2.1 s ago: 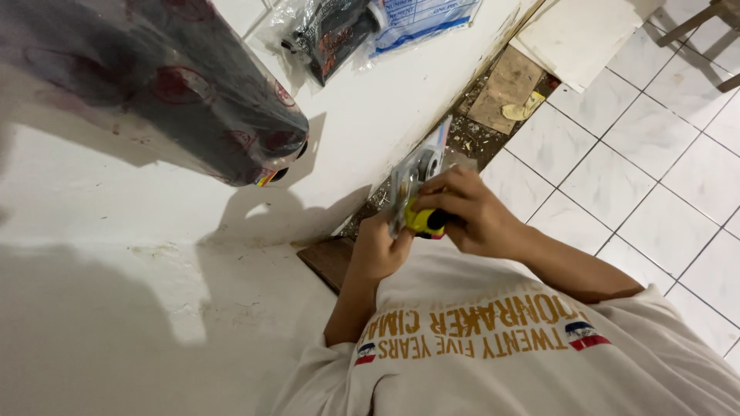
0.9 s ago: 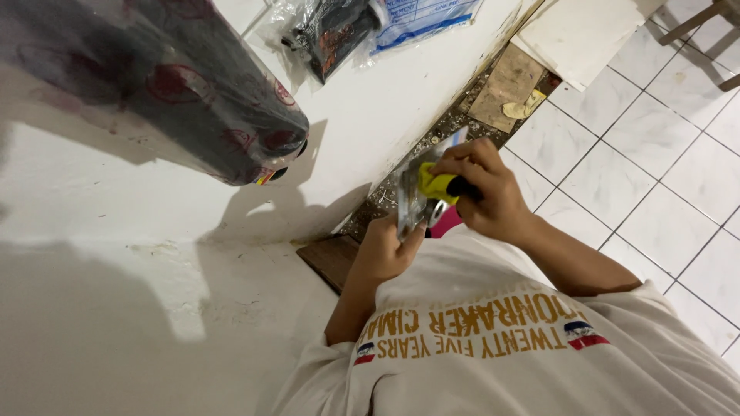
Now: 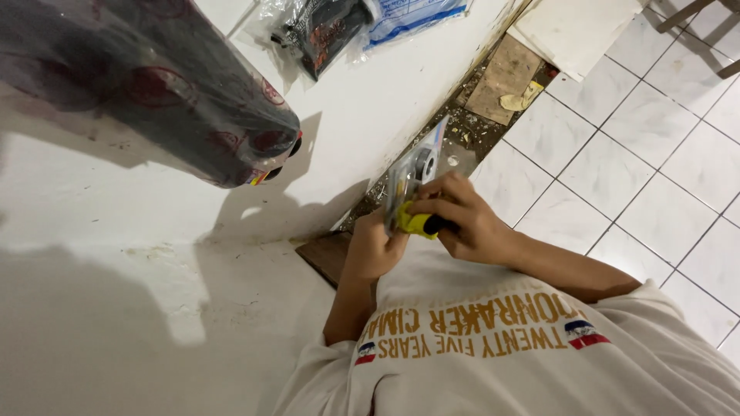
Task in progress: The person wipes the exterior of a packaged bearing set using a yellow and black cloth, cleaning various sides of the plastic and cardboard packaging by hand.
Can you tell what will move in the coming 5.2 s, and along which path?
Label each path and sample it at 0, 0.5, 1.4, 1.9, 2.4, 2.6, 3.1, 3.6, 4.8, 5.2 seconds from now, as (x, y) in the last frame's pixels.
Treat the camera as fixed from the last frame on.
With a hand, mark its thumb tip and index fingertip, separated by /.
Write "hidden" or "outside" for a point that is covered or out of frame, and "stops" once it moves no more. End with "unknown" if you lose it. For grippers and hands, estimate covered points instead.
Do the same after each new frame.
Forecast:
ASB bearing set blister pack: (414, 176) (418, 175) (423, 180) (416, 179) (403, 164) (408, 165) (404, 153) (420, 152) (437, 144) (464, 190)
yellow cloth with black trim: (419, 221) (413, 220) (427, 200) (433, 191) (407, 205) (413, 175) (418, 189) (430, 182) (504, 197) (520, 190)
left hand: (412, 222)/(410, 209) (418, 221)/(411, 203) (422, 227)/(418, 219) (415, 227)/(416, 224) (403, 216)/(404, 211) (410, 217)/(408, 216) (406, 212)/(405, 219) (419, 216)/(419, 208) (408, 211)/(409, 196) (405, 233)/(440, 216)
right hand: (443, 218)/(416, 206) (432, 219)/(411, 206) (444, 205)/(428, 184) (446, 197)/(433, 171) (431, 209)/(408, 182) (426, 186)/(413, 156) (425, 188)/(418, 158) (433, 181)/(429, 153) (514, 173)/(494, 153) (513, 169)/(502, 148)

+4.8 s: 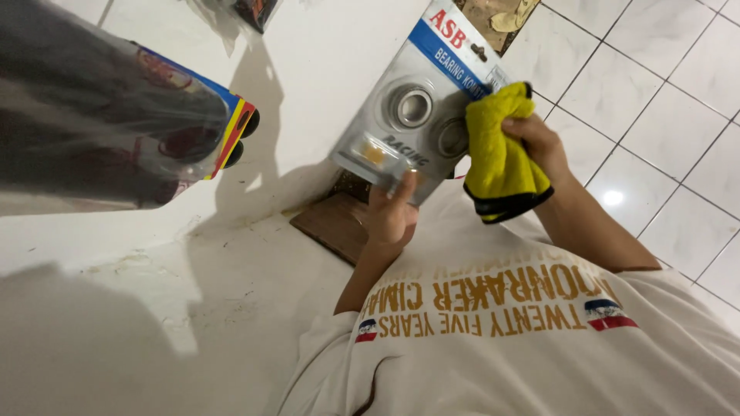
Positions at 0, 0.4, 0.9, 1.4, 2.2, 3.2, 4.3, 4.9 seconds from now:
ASB bearing set blister pack: (422, 104) (457, 152) (424, 151) (371, 133) (417, 176) (402, 140) (353, 152) (363, 159)
yellow cloth with black trim: (502, 153) (518, 143) (549, 111) (481, 142) (490, 214) (510, 179) (494, 138) (431, 162)
left hand: (401, 183)/(400, 166) (399, 208)/(435, 184) (378, 174)/(403, 167) (364, 176)/(371, 169) (401, 203)/(407, 184) (374, 177)/(395, 149) (331, 190)/(337, 145) (348, 195)/(347, 155)
right hand: (510, 124)/(486, 105) (509, 120)/(494, 98) (555, 88)/(542, 47) (473, 168)/(463, 160) (528, 213)/(487, 207) (492, 138)/(475, 129) (525, 56)/(505, 68) (435, 155)/(451, 109)

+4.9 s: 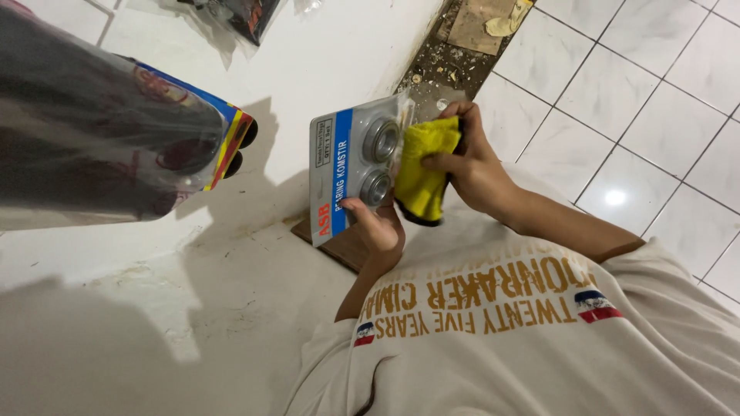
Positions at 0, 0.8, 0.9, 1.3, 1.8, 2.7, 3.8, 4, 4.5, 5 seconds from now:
ASB bearing set blister pack: (358, 165) (369, 177) (367, 176) (369, 175) (360, 170) (367, 175) (374, 163) (374, 158) (372, 156) (368, 155)
yellow cloth with black trim: (425, 168) (433, 175) (428, 196) (440, 160) (428, 196) (418, 189) (430, 183) (439, 179) (441, 173) (424, 185)
left hand: (343, 201)/(342, 162) (354, 218)/(349, 174) (353, 216)/(349, 171) (354, 214)/(353, 174) (346, 216)/(344, 170) (357, 221)/(355, 171) (356, 203)/(353, 163) (356, 195)/(354, 161) (346, 192)/(360, 155) (342, 192)/(349, 160)
right hand: (429, 160)/(445, 115) (429, 161)/(429, 138) (421, 175)/(423, 156) (437, 140)/(437, 120) (423, 176)/(418, 157) (416, 186)/(405, 156) (418, 176)/(418, 144) (430, 172)/(428, 138) (442, 166)/(437, 134) (425, 182)/(412, 155)

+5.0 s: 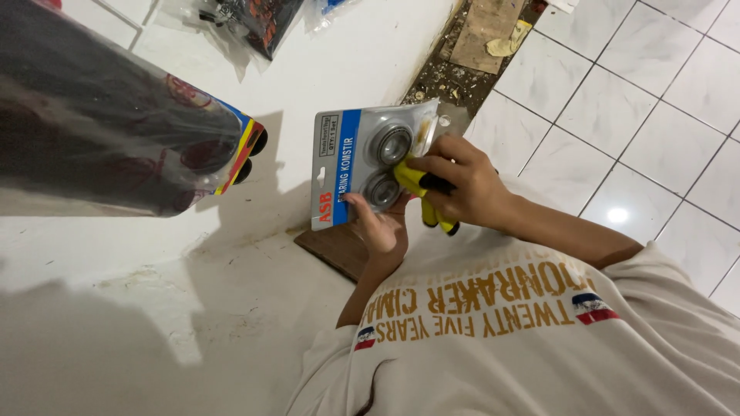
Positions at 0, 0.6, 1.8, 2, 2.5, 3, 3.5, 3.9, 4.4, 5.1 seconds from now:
ASB bearing set blister pack: (370, 162) (377, 168) (382, 169) (382, 161) (398, 159) (393, 156) (392, 152) (394, 149) (394, 151) (390, 157)
yellow cloth with black trim: (423, 190) (444, 160) (450, 154) (447, 170) (462, 113) (456, 113) (444, 124) (451, 116) (457, 111) (457, 123)
left hand: (344, 197)/(351, 167) (354, 201)/(349, 169) (358, 206)/(357, 167) (352, 196)/(370, 159) (379, 185)/(385, 172) (383, 183)/(391, 187) (385, 179)/(392, 175) (389, 174)/(397, 169) (389, 177)/(397, 178) (365, 184)/(377, 172)
right hand: (424, 187)/(411, 161) (443, 141)/(443, 121) (455, 146)/(449, 115) (445, 160)/(443, 131) (469, 136)/(437, 131) (443, 152)/(414, 159) (430, 168)/(409, 178) (434, 158)/(413, 162) (432, 154)/(417, 160) (461, 131)/(456, 106)

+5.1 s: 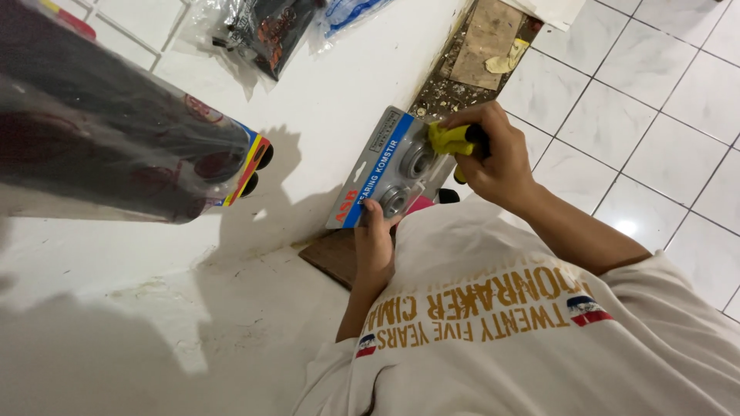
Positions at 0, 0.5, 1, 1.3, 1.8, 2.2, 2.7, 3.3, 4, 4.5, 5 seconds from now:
ASB bearing set blister pack: (393, 173) (394, 171) (394, 173) (397, 175) (401, 175) (401, 175) (385, 172) (376, 166) stops
yellow cloth with black trim: (457, 141) (452, 137) (448, 138) (455, 124) (459, 125) (456, 133) (475, 128) (471, 118) (463, 122) (468, 114) (462, 129)
left hand: (368, 199)/(381, 188) (384, 202)/(389, 198) (383, 201)/(391, 204) (385, 205)/(392, 208) (386, 203)/(396, 204) (387, 204)/(395, 206) (353, 201)/(388, 169) (350, 199)/(380, 172) (350, 201)/(381, 173) (352, 198)/(393, 173) (349, 197)/(388, 172)
right hand: (461, 149)/(455, 125) (431, 173)/(417, 175) (433, 173)/(421, 176) (433, 153)/(430, 153) (444, 148)/(441, 143) (443, 154)/(441, 146) (454, 154)/(451, 150) (450, 160)/(433, 155) (444, 161)/(433, 156) (456, 149)/(444, 147) (455, 168)/(440, 156)

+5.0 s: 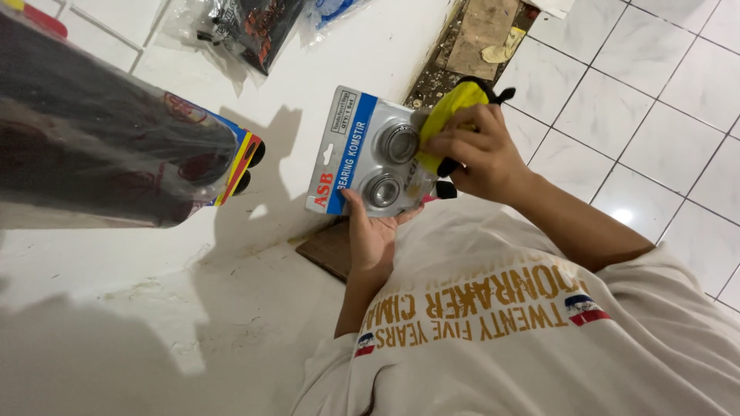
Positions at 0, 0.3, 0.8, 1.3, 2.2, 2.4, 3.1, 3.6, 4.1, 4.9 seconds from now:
ASB bearing set blister pack: (371, 155) (371, 159) (355, 167) (349, 165) (352, 169) (352, 169) (351, 166) (351, 167) (350, 167) (365, 161)
yellow cloth with black trim: (456, 118) (456, 135) (444, 179) (446, 180) (451, 160) (449, 162) (455, 151) (449, 162) (440, 184) (448, 118)
left hand: (342, 192)/(381, 164) (340, 197)/(380, 164) (323, 206)/(356, 166) (318, 204)/(357, 161) (318, 206)/(354, 161) (320, 208)/(356, 161) (320, 203)/(354, 161) (319, 204)/(356, 160) (317, 204)/(351, 160) (336, 200)/(368, 165)
right hand: (449, 159)/(433, 147) (454, 141)/(453, 109) (443, 162)/(445, 135) (440, 161)/(438, 142) (446, 140)/(447, 120) (446, 142)/(447, 121) (453, 129)/(453, 108) (449, 147)/(446, 121) (445, 164)/(441, 138) (429, 170)/(416, 173)

